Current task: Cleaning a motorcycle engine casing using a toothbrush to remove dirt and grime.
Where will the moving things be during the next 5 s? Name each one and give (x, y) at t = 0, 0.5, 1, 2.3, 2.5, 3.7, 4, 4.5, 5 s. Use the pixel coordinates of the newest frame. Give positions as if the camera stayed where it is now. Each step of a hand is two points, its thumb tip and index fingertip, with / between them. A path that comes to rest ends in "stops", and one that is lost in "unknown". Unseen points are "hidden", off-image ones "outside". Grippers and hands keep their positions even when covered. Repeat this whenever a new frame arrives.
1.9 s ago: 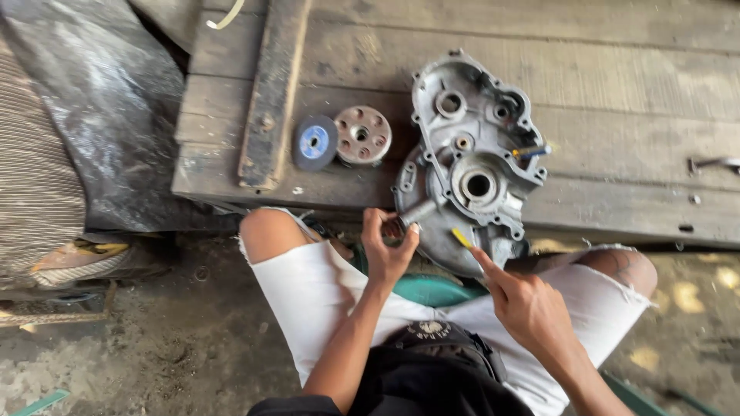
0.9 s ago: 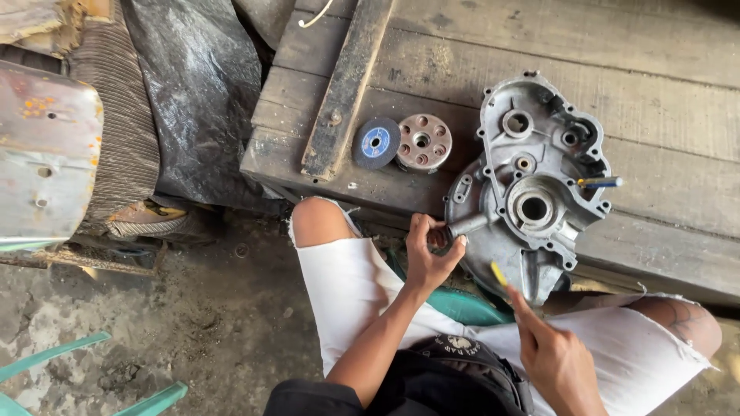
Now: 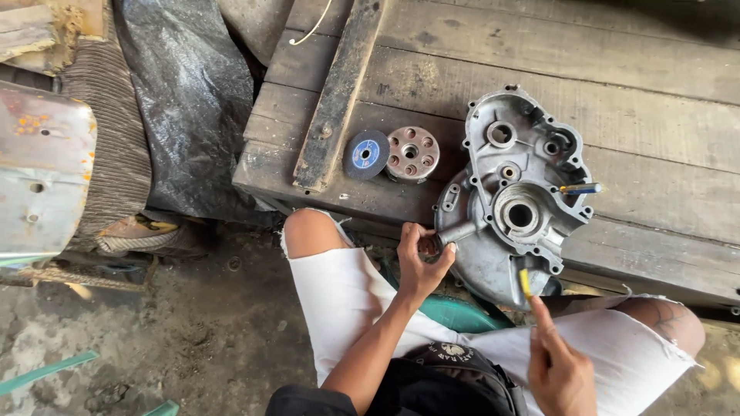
yellow toothbrush: (526, 285) (525, 285) (530, 284) (493, 259) (495, 260) (500, 281) (494, 253) (501, 263) (496, 270)
right hand: (534, 336)/(536, 303) (531, 337)/(534, 301) (534, 333)/(537, 299) (514, 309)/(505, 272) (519, 311)/(507, 275) (523, 333)/(511, 298) (514, 301)/(503, 267) (526, 314)/(509, 280) (521, 316)/(507, 287)

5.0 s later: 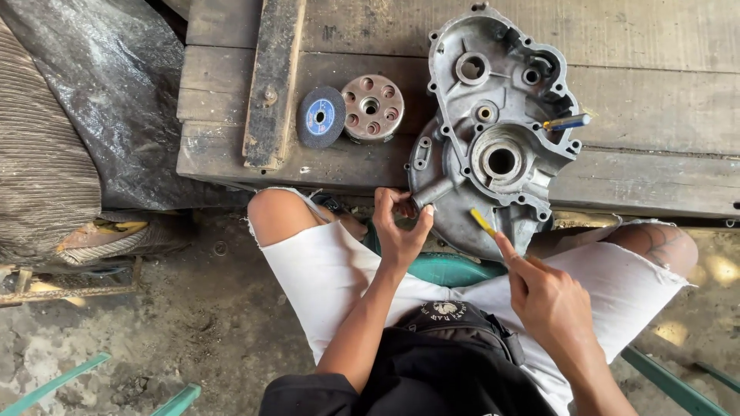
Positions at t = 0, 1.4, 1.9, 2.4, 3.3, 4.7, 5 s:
yellow toothbrush: (483, 224) (476, 212) (477, 220) (491, 241) (486, 242) (482, 207) (486, 214)
right hand: (514, 270)/(497, 241) (505, 261)/(487, 224) (503, 270)/(488, 232) (520, 298)/(502, 255) (514, 294)/(498, 253) (502, 261)/(491, 225) (512, 266)/(498, 231)

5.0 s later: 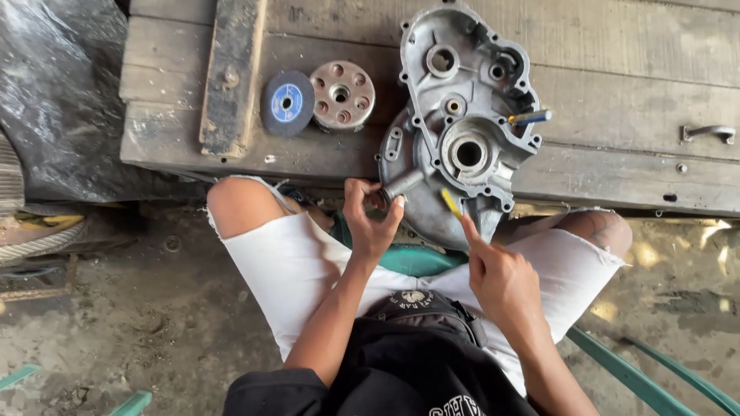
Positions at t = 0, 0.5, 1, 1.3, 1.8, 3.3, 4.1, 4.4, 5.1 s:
yellow toothbrush: (453, 206) (447, 191) (453, 197) (444, 195) (429, 210) (455, 241) (456, 238) (457, 236) (440, 199)
right hand: (477, 256)/(464, 222) (474, 239)/(456, 207) (482, 246)/(464, 215) (473, 243)/(457, 223) (465, 254)/(444, 228) (490, 290)/(469, 257) (489, 287)/(471, 248) (487, 285)/(470, 245) (473, 247)/(451, 214)

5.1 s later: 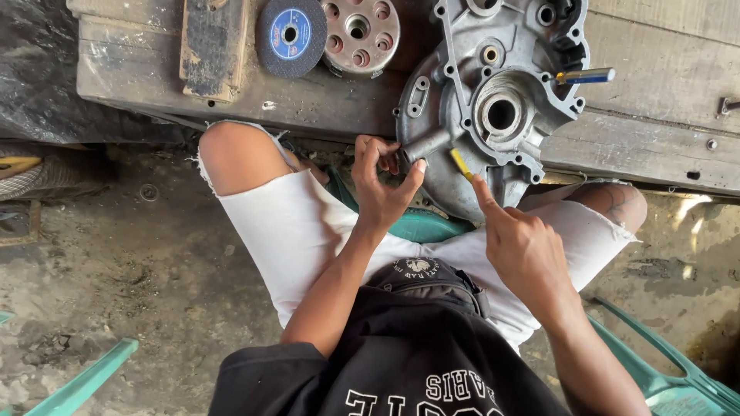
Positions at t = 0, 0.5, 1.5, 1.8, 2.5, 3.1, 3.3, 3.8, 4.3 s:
yellow toothbrush: (462, 165) (473, 197) (470, 204) (467, 200) (456, 163) (472, 205) (452, 160) (456, 179) (470, 206)
right hand: (495, 220)/(473, 183) (515, 254)/(488, 209) (512, 260)/(484, 220) (507, 259)/(481, 216) (497, 223)/(469, 179) (514, 265)/(486, 221) (491, 217)/(464, 177) (494, 241)/(466, 191) (512, 269)/(483, 222)

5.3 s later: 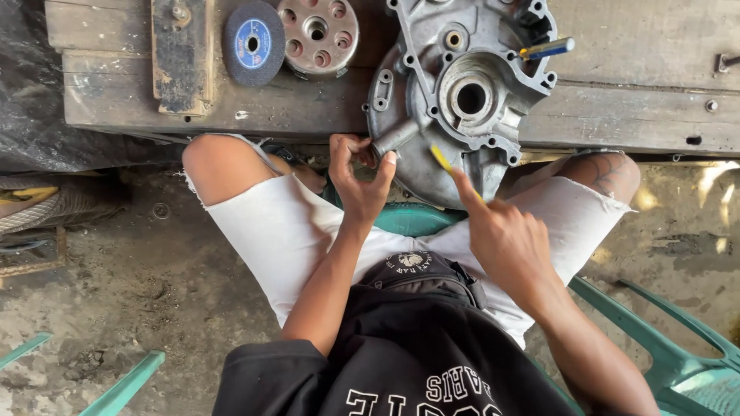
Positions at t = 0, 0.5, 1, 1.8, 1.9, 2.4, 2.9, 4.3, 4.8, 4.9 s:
yellow toothbrush: (443, 161) (438, 149) (436, 169) (430, 177) (435, 187) (434, 169) (444, 149) (455, 155) (442, 164) (449, 153)
right hand: (485, 221)/(457, 174) (480, 210)/(452, 164) (481, 226)/(451, 182) (470, 231)/(442, 195) (474, 236)/(454, 208) (476, 218)/(454, 191) (486, 206)/(460, 168) (509, 191)/(481, 159) (500, 203)/(462, 168) (501, 196)/(467, 161)

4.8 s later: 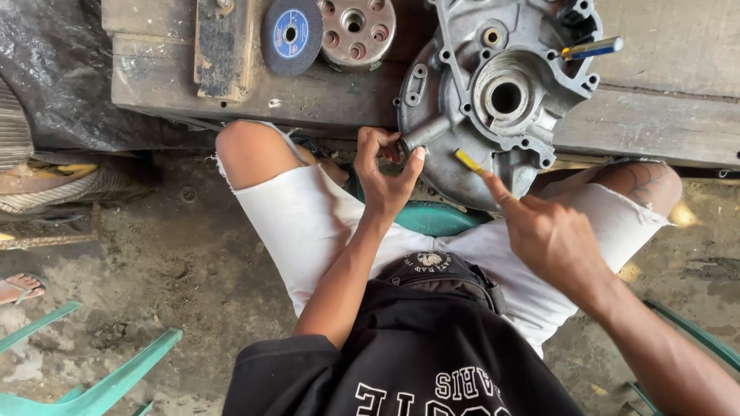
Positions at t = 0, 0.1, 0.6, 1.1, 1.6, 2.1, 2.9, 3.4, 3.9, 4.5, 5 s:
yellow toothbrush: (469, 163) (478, 152) (462, 168) (475, 157) (486, 151) (466, 171) (472, 170) (459, 161) (454, 162) (460, 179) (453, 163)
right hand: (527, 207)/(491, 168) (528, 200)/(496, 162) (515, 211)/(482, 174) (521, 199)/(496, 183) (528, 194)/(504, 164) (512, 214)/(487, 181) (512, 209)/(494, 183) (497, 191)/(514, 229) (508, 196)/(478, 165) (522, 226)/(480, 186) (502, 217)/(471, 178)

